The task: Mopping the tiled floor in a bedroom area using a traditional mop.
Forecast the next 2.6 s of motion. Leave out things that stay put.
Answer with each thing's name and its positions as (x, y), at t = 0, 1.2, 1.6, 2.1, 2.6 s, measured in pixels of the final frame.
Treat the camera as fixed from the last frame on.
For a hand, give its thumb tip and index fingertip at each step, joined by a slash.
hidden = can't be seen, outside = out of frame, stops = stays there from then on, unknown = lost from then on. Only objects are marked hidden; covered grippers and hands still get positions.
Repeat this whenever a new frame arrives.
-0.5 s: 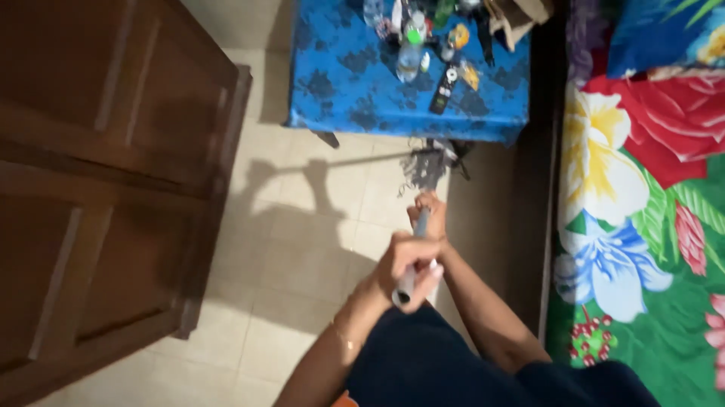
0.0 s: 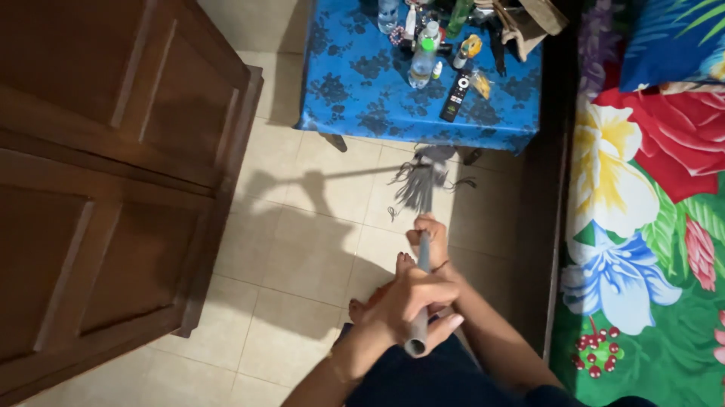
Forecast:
string mop with grey handle: (426, 226) (405, 204) (396, 211) (376, 206) (418, 206)
left hand: (457, 316)/(436, 311) (453, 277)/(432, 283) (459, 317)/(433, 307) (430, 302)/(391, 295) (440, 299)/(412, 287)
right hand: (413, 234)/(423, 235) (396, 207)/(407, 209) (389, 225)/(398, 228) (371, 223)/(381, 226) (407, 212)/(413, 217)

